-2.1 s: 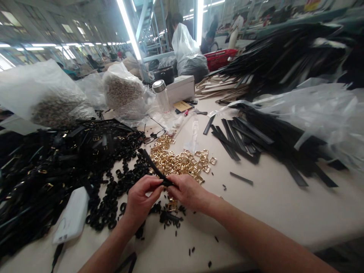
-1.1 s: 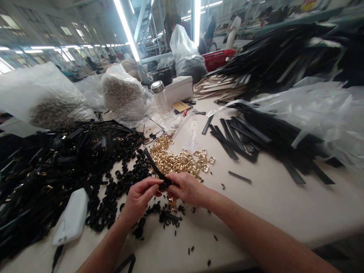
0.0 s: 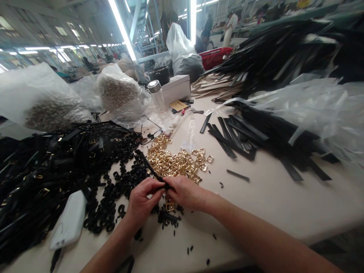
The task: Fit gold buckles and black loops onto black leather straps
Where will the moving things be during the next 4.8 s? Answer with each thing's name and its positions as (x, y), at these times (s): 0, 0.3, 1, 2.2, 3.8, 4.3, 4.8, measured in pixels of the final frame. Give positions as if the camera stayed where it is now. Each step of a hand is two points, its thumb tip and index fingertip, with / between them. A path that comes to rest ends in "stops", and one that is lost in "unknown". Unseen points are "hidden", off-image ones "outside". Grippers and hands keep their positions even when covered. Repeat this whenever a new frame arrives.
black leather strap: (155, 174) (156, 172) (145, 195) (146, 180) hidden hidden hidden
bunch of black leather straps: (226, 140) (226, 140) (226, 140) (226, 140) (226, 140) (222, 133) (195, 137)
left hand: (163, 189)/(165, 187) (162, 189)/(166, 185) (160, 203)/(162, 194) (157, 182)/(163, 189) unknown
right hand: (168, 191)/(166, 192) (164, 191)/(164, 189) (165, 201)/(164, 208) (161, 185)/(153, 187) (203, 139)/(201, 137) (222, 141)/(228, 136) (205, 141)/(203, 139)

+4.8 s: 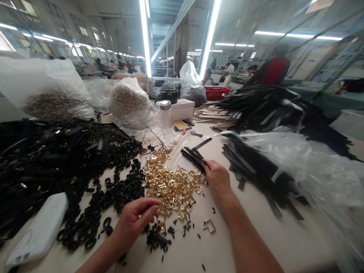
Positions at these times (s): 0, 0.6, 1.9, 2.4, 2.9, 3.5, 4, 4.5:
bunch of black leather straps: (196, 159) (201, 167) stops
black leather strap: hidden (161, 192) (161, 197) (161, 202) (175, 182) (163, 199) (168, 194) (168, 192)
small black loop: hidden hidden hidden hidden hidden hidden (134, 219) (150, 193)
left hand: (156, 207)/(160, 204) (150, 194)/(150, 190) (149, 194)/(149, 202) (156, 204)/(160, 201) (146, 203)/(149, 219) (154, 197)/(153, 205) (132, 218)/(132, 216) (151, 197)/(150, 196)
right hand: (203, 164)/(201, 161) (175, 183)/(167, 180) (159, 200)/(159, 196) (159, 201)/(165, 206) (174, 185)/(174, 188) (157, 204)/(159, 198) (167, 193)/(169, 197) (168, 192)/(169, 195)

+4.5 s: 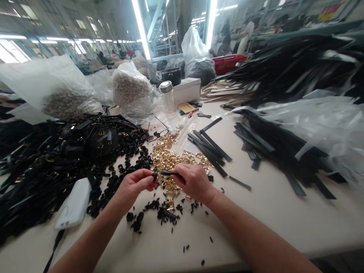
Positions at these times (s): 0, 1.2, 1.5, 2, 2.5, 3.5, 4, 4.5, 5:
black leather strap: (173, 174) (167, 184) (166, 185) (167, 181) (169, 181) (173, 180) (171, 183) (178, 173) (180, 174)
small black loop: (155, 175) (158, 183) (158, 186) hidden hidden hidden hidden hidden hidden
left hand: (155, 179)/(155, 179) (157, 181)/(156, 181) (157, 182)/(157, 183) (165, 180)/(165, 179) (167, 181)/(165, 179) (165, 177)/(161, 180) (163, 177)/(162, 175) (169, 207)/(173, 207) (161, 175)/(159, 176)
right hand: (172, 174)/(174, 177) (167, 185)/(168, 185) (166, 185)/(165, 185) (167, 180)/(170, 184) (170, 175)/(165, 173) (170, 183)/(178, 183) (165, 183)/(173, 182) (173, 173)/(177, 175) (173, 176)/(175, 177)

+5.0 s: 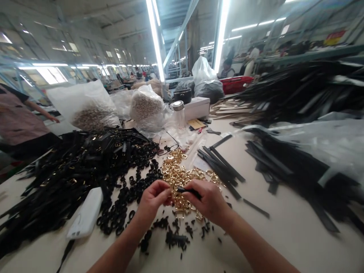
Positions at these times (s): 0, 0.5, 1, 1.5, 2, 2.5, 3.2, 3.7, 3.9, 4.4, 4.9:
black leather strap: (191, 192) (185, 197) (187, 194) (185, 195) (182, 197) (182, 198) (183, 196) (183, 197) (183, 197) (179, 196) (178, 196)
gold buckle: (172, 194) (175, 193) (177, 190) (174, 191) (176, 196) (178, 197) (179, 194) (180, 195) (178, 195) stops
left hand: (172, 191)/(170, 191) (172, 190)/(173, 189) (174, 192)/(173, 188) (173, 191)/(172, 187) (177, 196)/(174, 191) (178, 195)/(174, 193) (179, 197)/(177, 196) (178, 198)/(177, 194) (177, 196)/(176, 195) (176, 194)/(173, 191) (175, 196)/(174, 195)
right hand: (184, 193)/(187, 194) (179, 198)/(182, 201) (181, 194)/(182, 195) (183, 197)/(180, 193) (182, 200)/(178, 202) (181, 203)/(179, 206) (182, 198)/(187, 203) (179, 200)/(184, 204) (180, 200)/(182, 203) (185, 201)/(187, 205) (182, 203)/(180, 202)

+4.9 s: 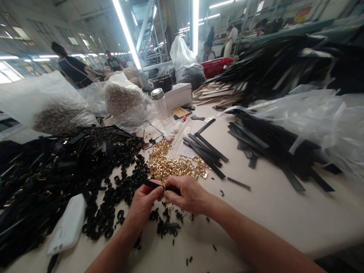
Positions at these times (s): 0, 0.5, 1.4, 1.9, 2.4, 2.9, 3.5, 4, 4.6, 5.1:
left hand: (162, 188)/(161, 187) (161, 185)/(158, 188) (160, 189)/(157, 190) (161, 189)/(158, 188) (161, 189)/(159, 189) (159, 190)/(158, 189) (159, 186)/(157, 187) (162, 190)/(158, 188) (163, 191)/(165, 184) (166, 194)/(165, 192)
right hand: (169, 193)/(167, 193) (166, 192)/(166, 197) (165, 196)/(162, 203) (163, 192)/(162, 200) (162, 192)/(163, 201) (163, 192)/(163, 202) (167, 192)/(161, 199) (167, 190)/(172, 197) (168, 190)/(171, 196) (168, 182)/(180, 187)

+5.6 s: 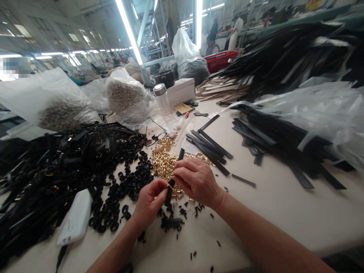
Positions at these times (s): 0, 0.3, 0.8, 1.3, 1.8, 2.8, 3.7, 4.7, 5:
black leather strap: (173, 180) (166, 173) (165, 160) (162, 164) (150, 178) (164, 158) (163, 161) (160, 166) (162, 163)
gold buckle: (170, 186) (164, 180) hidden hidden hidden hidden hidden hidden hidden
left hand: (169, 190)/(169, 191) (162, 183)/(163, 183) (169, 187)/(171, 188) (166, 186)/(163, 183) (164, 186)/(166, 183) (172, 193)/(173, 190) (164, 181)/(164, 181) (158, 179)/(159, 176) (157, 179)/(158, 178)
right hand: (174, 176)/(176, 180) (168, 188)/(173, 185) (165, 183)/(163, 185) (171, 176)/(173, 186) (166, 187)/(169, 195) (174, 171)/(178, 176) (172, 174)/(175, 179) (169, 180)/(170, 183) (171, 177)/(172, 181)

